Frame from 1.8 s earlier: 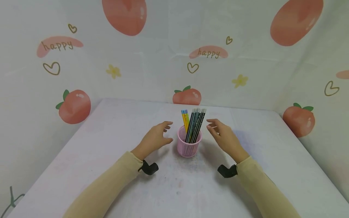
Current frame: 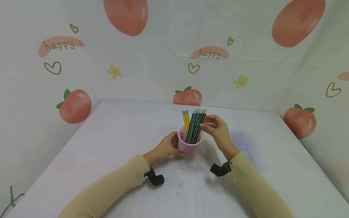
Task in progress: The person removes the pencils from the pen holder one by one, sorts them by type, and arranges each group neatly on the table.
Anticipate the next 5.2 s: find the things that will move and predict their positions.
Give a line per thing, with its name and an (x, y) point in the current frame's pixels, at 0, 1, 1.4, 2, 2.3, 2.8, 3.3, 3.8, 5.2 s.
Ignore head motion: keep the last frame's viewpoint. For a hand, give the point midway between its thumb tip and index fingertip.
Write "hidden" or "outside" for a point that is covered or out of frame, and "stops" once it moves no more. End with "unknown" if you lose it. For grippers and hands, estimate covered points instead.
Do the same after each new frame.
black and silver striped pencil: (200, 127) (200, 127) (200, 127) (200, 127) (201, 127) (215, 112) (219, 116) (212, 131) (209, 141)
right hand: (201, 122) (201, 122) (201, 122) (202, 122) (205, 118) (220, 100) (222, 103) (213, 119) (207, 130)

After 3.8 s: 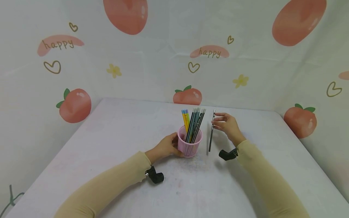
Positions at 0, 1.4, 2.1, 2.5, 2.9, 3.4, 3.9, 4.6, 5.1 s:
black and silver striped pencil: (212, 130) (209, 140) stops
right hand: (213, 118) (207, 130) (207, 129) (207, 130) (208, 125) (208, 114) (206, 113) (202, 120) (199, 124)

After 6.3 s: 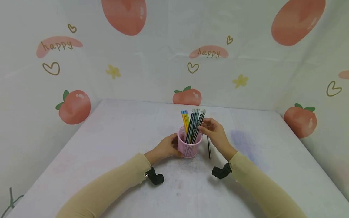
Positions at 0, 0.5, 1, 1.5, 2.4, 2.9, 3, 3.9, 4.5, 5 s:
black and silver striped pencil: (198, 127) (200, 127) (203, 125) (207, 121) (221, 110) (222, 114) (222, 115) (218, 128) (215, 137) (214, 140)
right hand: (199, 125) (200, 124) (204, 120) (209, 114) (224, 103) (226, 105) (227, 105) (220, 117) (214, 125) (212, 129)

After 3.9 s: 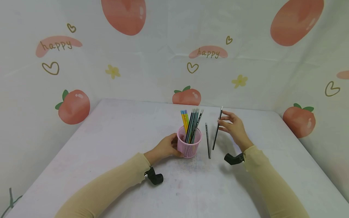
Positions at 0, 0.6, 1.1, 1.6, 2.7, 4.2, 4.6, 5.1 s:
black and silver striped pencil: (218, 128) (215, 137) (213, 140) stops
right hand: (219, 117) (214, 125) (211, 129) (210, 130) (209, 130) (210, 130) (211, 126) (211, 117)

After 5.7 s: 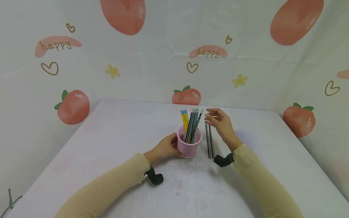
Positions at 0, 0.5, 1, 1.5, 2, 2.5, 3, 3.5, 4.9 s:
black pencil with white markings: (196, 126) (196, 126) (196, 126) (196, 126) (196, 126) (197, 126) (198, 125) (202, 124) (220, 112)
right hand: (205, 113) (201, 117) (198, 121) (197, 123) (196, 124) (196, 124) (198, 123) (204, 116) (223, 103)

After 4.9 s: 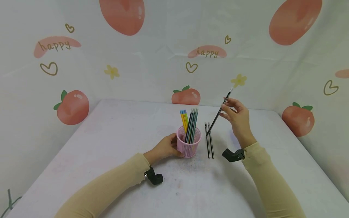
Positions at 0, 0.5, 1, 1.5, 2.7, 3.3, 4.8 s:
black pencil with white markings: (220, 111) (221, 116) (220, 122) (219, 128) (215, 140) stops
right hand: (222, 102) (222, 105) (222, 111) (220, 117) (214, 129) stops

